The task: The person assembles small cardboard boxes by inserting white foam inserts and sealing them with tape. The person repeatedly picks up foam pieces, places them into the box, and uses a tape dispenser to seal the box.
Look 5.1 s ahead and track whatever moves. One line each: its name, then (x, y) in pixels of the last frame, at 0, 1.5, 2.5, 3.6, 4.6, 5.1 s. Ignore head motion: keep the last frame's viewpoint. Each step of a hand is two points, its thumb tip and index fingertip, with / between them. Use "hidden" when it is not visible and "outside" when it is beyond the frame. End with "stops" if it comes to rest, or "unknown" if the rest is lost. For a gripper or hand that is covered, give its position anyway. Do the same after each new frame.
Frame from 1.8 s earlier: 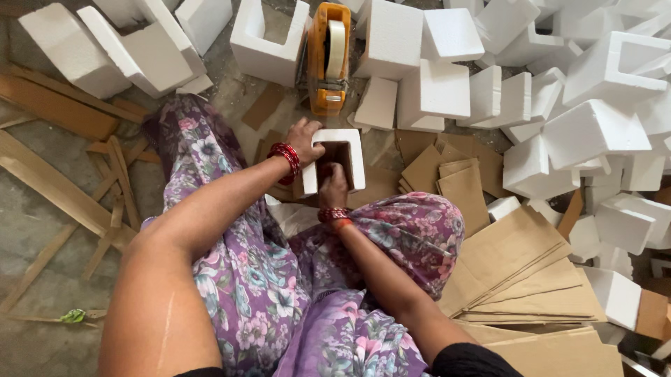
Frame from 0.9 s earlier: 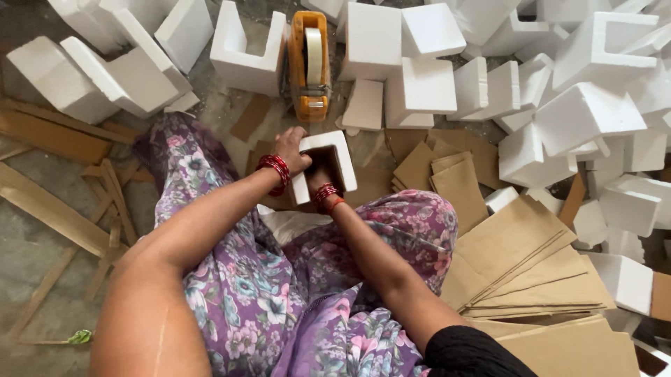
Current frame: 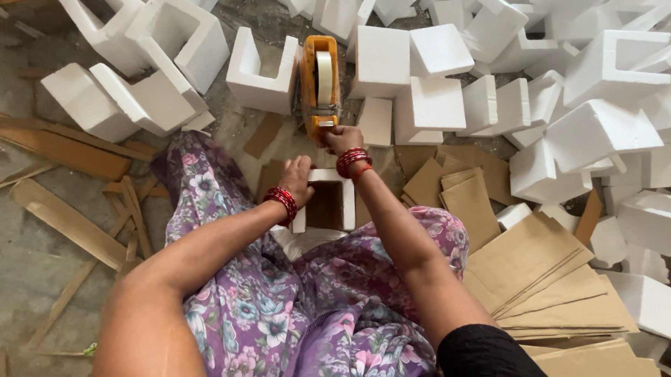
white foam insert with cardboard lining: (325, 199) (318, 228) hidden hidden hidden hidden
white U-shaped foam insert: (430, 109) (430, 109) (430, 109) (376, 151) (314, 180) (318, 181)
long brown cardboard strip: (359, 199) (359, 199) (319, 197) (297, 185) (354, 177) (361, 182)
left hand: (311, 188)/(309, 168) (307, 214)/(315, 192) (246, 189)/(230, 164) (238, 173)/(215, 164) (298, 181)/(286, 170) (298, 182)/(288, 170)
right hand: (323, 132)/(323, 135) (327, 184)/(333, 177) (430, 93)/(453, 96) (351, 171)/(362, 150) (278, 206)/(282, 188) (373, 188)/(379, 187)

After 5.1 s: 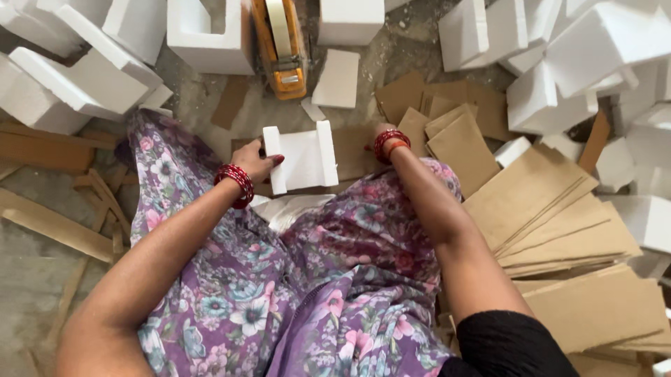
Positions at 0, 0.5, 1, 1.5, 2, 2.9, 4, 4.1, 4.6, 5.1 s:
white U-shaped foam insert: (301, 158) (296, 159) (290, 164) (279, 179) (277, 181) (271, 190) (279, 140) (279, 136) (276, 134) (270, 143)
long brown cardboard strip: (346, 155) (314, 183) (294, 186) (251, 230) (264, 220) (259, 165) (239, 152) (242, 147) (241, 141) (240, 152)
left hand: (282, 162)/(270, 149) (280, 163)/(266, 155) (272, 184)/(250, 152) (271, 190)/(274, 180) (282, 234)/(313, 225) (252, 229)/(281, 184) (250, 168)/(201, 142) (252, 162)/(225, 146) (247, 156)/(239, 145) (262, 171)/(232, 146)
right hand: (370, 150)/(376, 147) (312, 142)/(320, 131) (317, 165)/(313, 130) (291, 172)/(283, 148) (293, 169)/(282, 147) (277, 156)/(282, 158) (296, 149)/(305, 127) (298, 147)/(309, 127) (300, 145)/(313, 124) (292, 154)/(304, 120)

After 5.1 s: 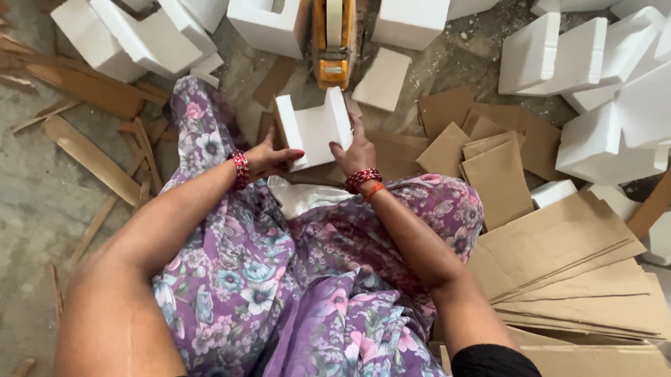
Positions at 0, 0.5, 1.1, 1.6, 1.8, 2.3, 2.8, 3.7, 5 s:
white U-shaped foam insert: (313, 129) (300, 139) (302, 137) (307, 141) (307, 136) (310, 154) (316, 152) (316, 152) hidden
long brown cardboard strip: (280, 131) (266, 147) (268, 150) (292, 174) (287, 172) (301, 188) (314, 188) (312, 191) hidden
orange-brown cardboard sheet: (497, 182) (497, 182) (497, 182) (497, 182) (497, 182) (497, 182) (494, 188) (627, 215) (330, 131)
left hand: (298, 154)/(274, 123) (288, 148)/(263, 115) (292, 149)/(271, 134) (275, 167)/(265, 158) (275, 165)/(265, 156) (293, 193)/(310, 145) (293, 193)/(309, 141) (290, 190)/(308, 143) (317, 186)/(323, 125)
right hand: (330, 144)/(351, 113) (312, 164)/(337, 110) (318, 152)/(339, 114) (338, 142)/(337, 113) (336, 137)/(335, 105) (318, 138)/(303, 111) (466, 214)/(514, 170) outside/(661, 177) (351, 145)/(355, 133)

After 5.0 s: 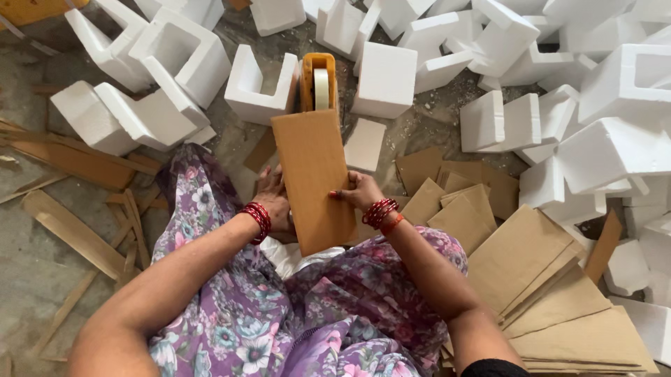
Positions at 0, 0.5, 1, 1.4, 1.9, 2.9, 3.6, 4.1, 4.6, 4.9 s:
orange-brown cardboard sheet: (313, 181) (315, 181) (317, 179) (319, 178) (319, 187) (313, 194) (309, 195) (309, 197) (307, 205) (304, 206)
left hand: (303, 231)/(307, 176) (299, 232)/(309, 185) (295, 206)/(300, 185) (302, 194)/(302, 179) (298, 194)/(303, 176) (293, 192)/(298, 174) (294, 181)/(294, 168) (297, 169)/(302, 165) (291, 184)/(296, 181) (288, 183)/(299, 167)
right hand: (333, 193)/(336, 182) (333, 193)/(335, 183) (332, 191)/(336, 184) (330, 192)/(336, 184) (330, 193)/(331, 184) (337, 192)/(332, 187) (329, 195)/(326, 191) (314, 200)/(315, 193) (316, 196)/(328, 193) (334, 196)/(335, 198)

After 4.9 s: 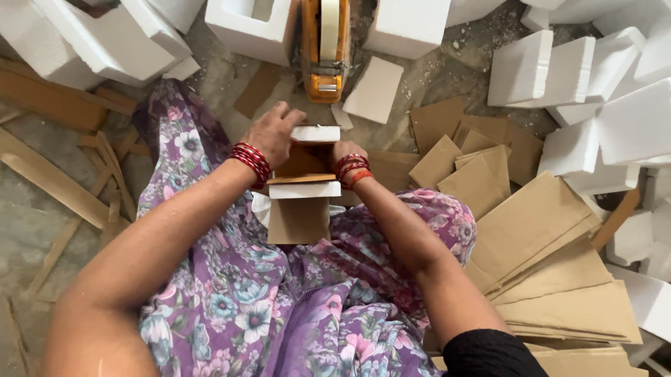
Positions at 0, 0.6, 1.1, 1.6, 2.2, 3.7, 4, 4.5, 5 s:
left hand: (287, 139)/(301, 120) (297, 142)/(302, 122) (287, 144)/(307, 121) (284, 139)/(303, 121) (288, 142)/(297, 123) (297, 140)/(315, 124) (295, 142)/(315, 127) stops
right hand: (336, 153)/(338, 155) (326, 172)/(315, 160) (319, 161)/(311, 153) (330, 166)/(321, 158) (314, 153)/(309, 148) (340, 128)/(339, 132) (330, 165)/(332, 167) (329, 144)/(342, 138) (338, 93)/(331, 102)

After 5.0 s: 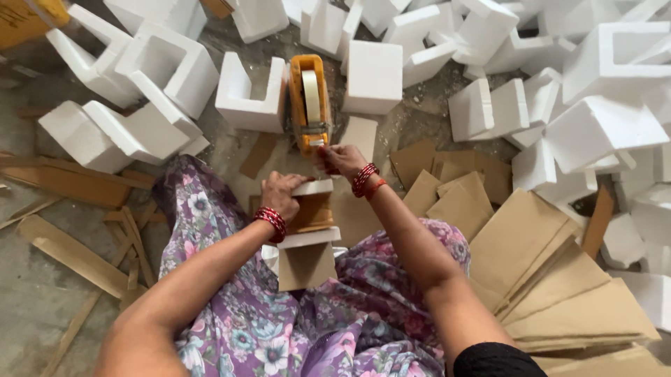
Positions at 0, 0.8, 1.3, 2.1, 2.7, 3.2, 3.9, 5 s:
white U-shaped foam insert: (308, 214) (307, 215) (308, 216) (332, 210) (329, 210) (332, 212) (325, 211) (323, 217)
orange-brown cardboard sheet: (311, 213) (311, 215) (311, 216) (329, 210) (316, 213) (322, 213) (314, 214) (321, 216)
left hand: (290, 197)/(310, 179) (290, 198)/(303, 185) (288, 198)/(300, 184) (311, 187)/(318, 173) (305, 190)/(316, 174) (308, 192)/(315, 174) stops
right hand: (324, 146)/(319, 155) (318, 184)/(317, 179) (318, 197)/(316, 172) (318, 134)/(327, 138) (325, 205)/(326, 209) (319, 216)/(322, 212) (303, 206)/(305, 186) (313, 154)/(308, 154)

